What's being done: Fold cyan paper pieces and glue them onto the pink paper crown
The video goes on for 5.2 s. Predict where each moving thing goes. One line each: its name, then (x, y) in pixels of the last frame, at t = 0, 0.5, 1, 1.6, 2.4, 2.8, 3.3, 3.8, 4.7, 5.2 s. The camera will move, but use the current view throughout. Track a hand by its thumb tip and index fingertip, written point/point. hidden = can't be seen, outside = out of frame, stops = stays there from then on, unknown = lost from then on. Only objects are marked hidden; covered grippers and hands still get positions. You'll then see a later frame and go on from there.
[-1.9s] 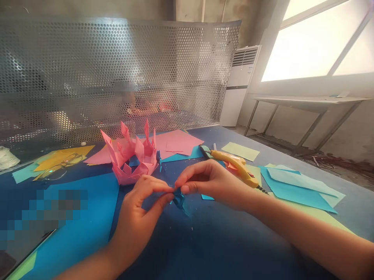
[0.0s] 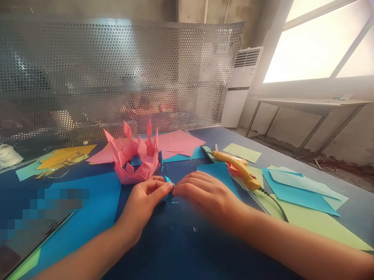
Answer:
folded cyan paper piece: (169, 187) (171, 179) (176, 183) (175, 183) (173, 180) (174, 183) (168, 188) (173, 191) (175, 187) (173, 184)
left hand: (173, 182)/(172, 192) (175, 184)/(175, 186) (172, 188)/(172, 179) (175, 186)/(165, 172) (166, 180)/(164, 180) (169, 183)/(167, 180) (166, 181)/(164, 188) (172, 186)/(171, 192) (177, 190)/(175, 186) (176, 187)/(171, 185)
right hand: (183, 192)/(175, 197) (183, 189)/(175, 192) (186, 179)/(194, 178) (181, 175)/(182, 172) (192, 176)/(187, 178) (191, 178)/(184, 182) (185, 186)/(188, 194) (184, 193)/(192, 196) (193, 200)/(196, 193) (176, 189)/(179, 186)

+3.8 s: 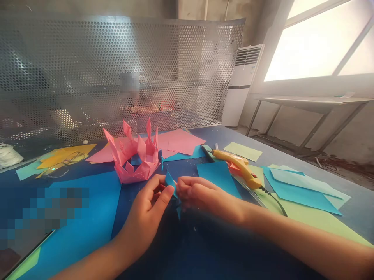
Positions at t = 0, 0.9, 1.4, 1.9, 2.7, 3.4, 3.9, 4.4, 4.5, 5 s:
folded cyan paper piece: (173, 191) (175, 187) (174, 183) (176, 189) (176, 190) (177, 196) (175, 188) (175, 189) (175, 189) (171, 185)
right hand: (184, 193)/(192, 195) (194, 199)/(196, 193) (176, 188)/(179, 186) (182, 186)/(174, 184) (178, 188)/(175, 189) (187, 192)/(172, 190) (179, 199)/(179, 193) (179, 188)/(182, 192) (181, 186)/(182, 191) (178, 192)/(174, 190)

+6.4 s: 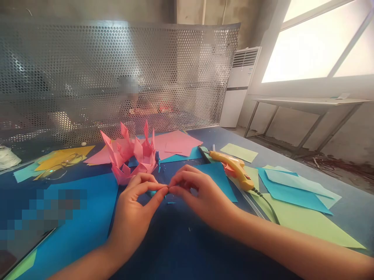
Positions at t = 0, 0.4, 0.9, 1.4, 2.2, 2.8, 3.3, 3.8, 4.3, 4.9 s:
folded cyan paper piece: (167, 191) (167, 188) (169, 192) (168, 188) (165, 189) (166, 200) (165, 199) (167, 201) (163, 196) (164, 197)
left hand: (166, 188)/(166, 192) (166, 187)/(165, 190) (167, 190)/(166, 195) (168, 191)/(161, 197) (168, 191)/(167, 184) (165, 203)/(170, 196) (167, 198)/(169, 195) (170, 202)/(173, 201) (166, 194)/(171, 192) (169, 198)/(169, 191)
right hand: (170, 188)/(170, 191) (169, 187)/(172, 188) (175, 188)/(174, 193) (173, 189)/(172, 180) (178, 185)/(173, 190) (179, 192)/(174, 202) (179, 189)/(170, 187) (182, 193)/(182, 204) (176, 189)/(179, 191) (183, 186)/(187, 193)

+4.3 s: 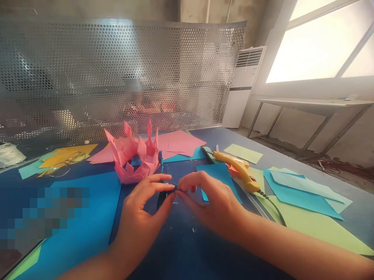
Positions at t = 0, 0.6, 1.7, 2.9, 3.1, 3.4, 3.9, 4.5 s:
folded cyan paper piece: (168, 196) (169, 197) (170, 176) (165, 173) (163, 176) stops
yellow hot glue gun: hidden hidden hidden (223, 126) (211, 142) (200, 153) (196, 157) (195, 158)
left hand: (170, 194)/(175, 192) (173, 198)/(173, 192) (173, 184)/(168, 188) (161, 175)/(158, 181) (163, 176)/(160, 180) stops
right hand: (180, 189)/(184, 191) (188, 186)/(193, 194) (202, 153)/(216, 167) (214, 144)/(221, 136) (209, 155)/(214, 148) (209, 163)/(206, 153) (207, 164)/(202, 155) (207, 164)/(200, 153)

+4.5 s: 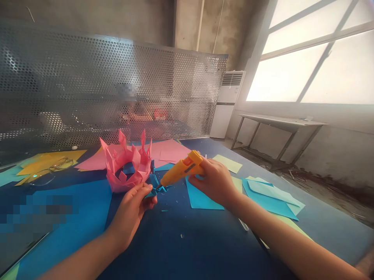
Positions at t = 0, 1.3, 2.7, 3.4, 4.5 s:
folded cyan paper piece: (155, 186) (155, 185) (155, 187) (157, 187) (161, 192)
yellow hot glue gun: (184, 167) (187, 164) (186, 166) (186, 165) (189, 160)
left hand: (156, 184)/(152, 189) (153, 183)/(150, 190) (154, 182)/(151, 190) (153, 184)/(151, 191) (158, 188)/(151, 200)
right hand: (194, 173)/(188, 163) (195, 170)/(192, 164) (194, 170)/(192, 167) (196, 167)/(194, 166) (196, 166)/(192, 156)

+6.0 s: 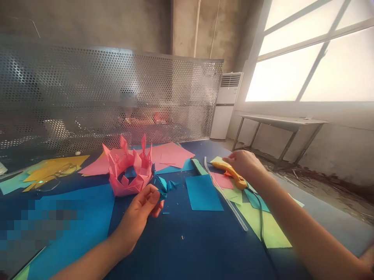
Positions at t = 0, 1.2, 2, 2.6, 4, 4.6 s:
folded cyan paper piece: (165, 187) (177, 203) (174, 204) (153, 191) (138, 183) (138, 183)
pink paper crown: (129, 170) (129, 170) (129, 170) (130, 164) (132, 161) (131, 161)
left hand: (161, 188)/(157, 201) (169, 195)/(162, 208) (167, 191)/(165, 204) (127, 175)/(132, 171) (135, 193)/(143, 184) (136, 187)/(140, 188)

